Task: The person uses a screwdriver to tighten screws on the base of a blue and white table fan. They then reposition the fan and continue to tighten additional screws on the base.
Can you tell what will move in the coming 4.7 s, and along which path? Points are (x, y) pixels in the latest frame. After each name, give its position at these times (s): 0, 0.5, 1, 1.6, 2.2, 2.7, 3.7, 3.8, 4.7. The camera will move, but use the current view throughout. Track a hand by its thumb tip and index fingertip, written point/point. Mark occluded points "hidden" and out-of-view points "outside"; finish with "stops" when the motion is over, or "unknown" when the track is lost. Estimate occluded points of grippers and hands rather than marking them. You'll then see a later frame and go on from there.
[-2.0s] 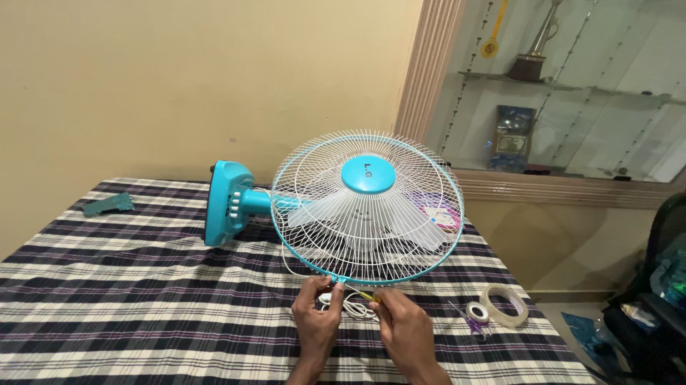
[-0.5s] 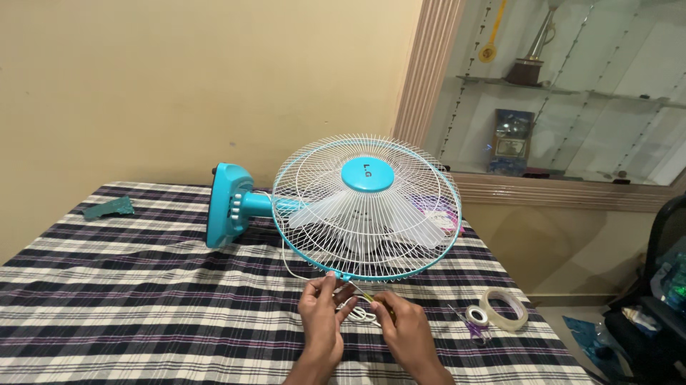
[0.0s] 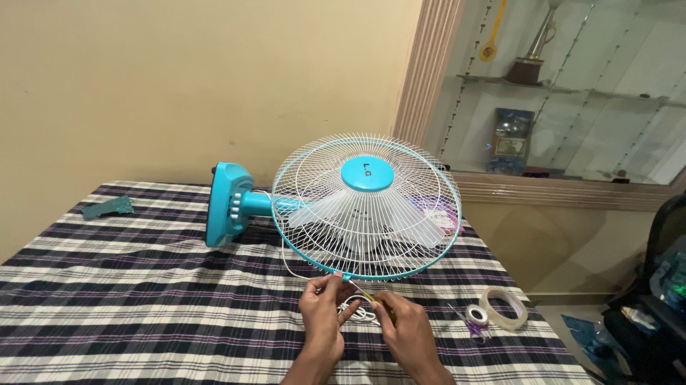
yellow-handled screwdriver: (369, 297) (367, 297) (385, 299) (496, 242) (472, 231) (462, 255) (363, 306) (341, 317) (328, 300)
left hand: (337, 278)/(337, 281) (341, 279)/(331, 280) (339, 281)/(333, 283) (338, 284)/(330, 285) (325, 272)/(316, 273) (296, 265)/(290, 263) (296, 271)/(291, 269) stops
right hand: (373, 304)/(373, 299) (369, 306)/(370, 298) (379, 305)/(382, 293) (489, 228)/(474, 241) (457, 212)/(450, 215) (445, 236)/(438, 242) (350, 304)/(361, 306) (338, 318)/(344, 314) (334, 309)/(334, 295)

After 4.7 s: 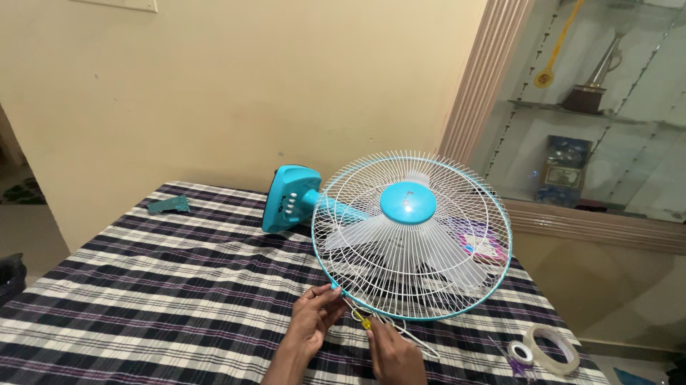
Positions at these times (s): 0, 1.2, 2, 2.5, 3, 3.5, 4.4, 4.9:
right hand: (370, 333)/(371, 318) (369, 332)/(372, 314) (371, 325)/(363, 328) (372, 327)/(354, 335) (374, 325)/(353, 336) (376, 331)/(380, 314) stops

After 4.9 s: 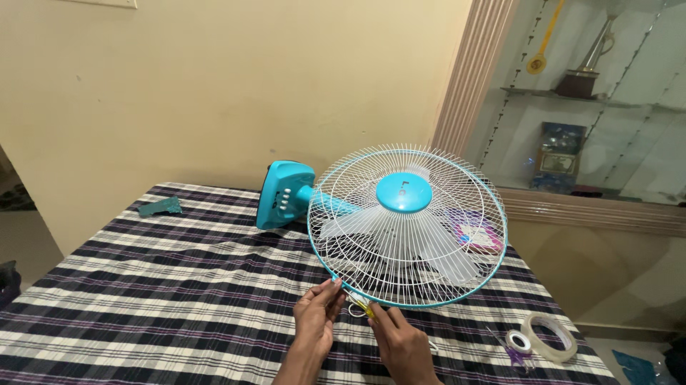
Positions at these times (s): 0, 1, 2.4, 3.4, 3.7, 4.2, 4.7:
right hand: (371, 323)/(373, 304) (380, 314)/(364, 328) (367, 324)/(371, 304) (372, 311)/(369, 314) (376, 309)/(362, 320) (368, 325)/(370, 311) (370, 311)/(366, 319)

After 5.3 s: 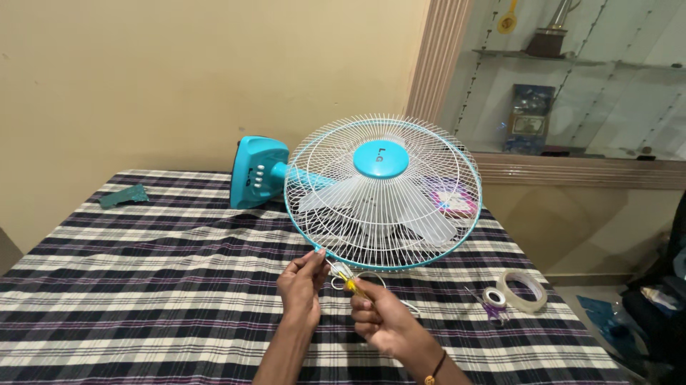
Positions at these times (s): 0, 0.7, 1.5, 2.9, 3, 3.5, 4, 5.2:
right hand: (358, 280)/(350, 289) (361, 291)/(360, 274) (358, 290)/(357, 274) (361, 283)/(345, 291) (366, 281)/(350, 291) (354, 294)/(355, 278) (357, 291)/(357, 275) (356, 281)/(352, 276)

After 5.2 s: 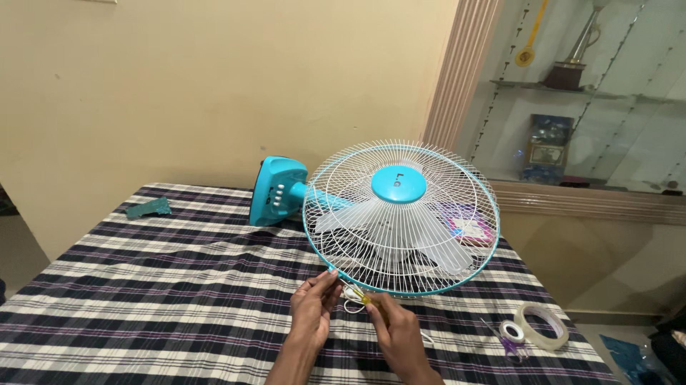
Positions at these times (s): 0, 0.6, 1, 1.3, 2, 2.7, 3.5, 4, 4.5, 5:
right hand: (369, 305)/(365, 300) (378, 303)/(360, 314) (368, 313)/(372, 294) (368, 314)/(368, 296) (371, 303)/(366, 299) (363, 314)/(365, 294) (378, 303)/(362, 313) (367, 318)/(369, 297) stops

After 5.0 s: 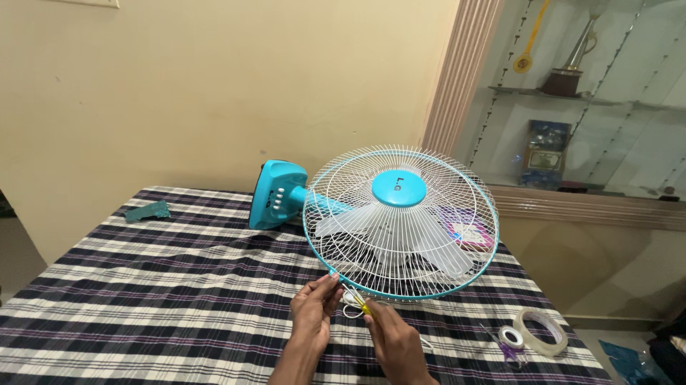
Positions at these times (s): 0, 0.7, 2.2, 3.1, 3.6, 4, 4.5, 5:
right hand: (366, 318)/(368, 303) (370, 309)/(366, 301) (360, 316)/(366, 312) (366, 311)/(354, 323) (375, 307)/(375, 304) (369, 314)/(374, 298) stops

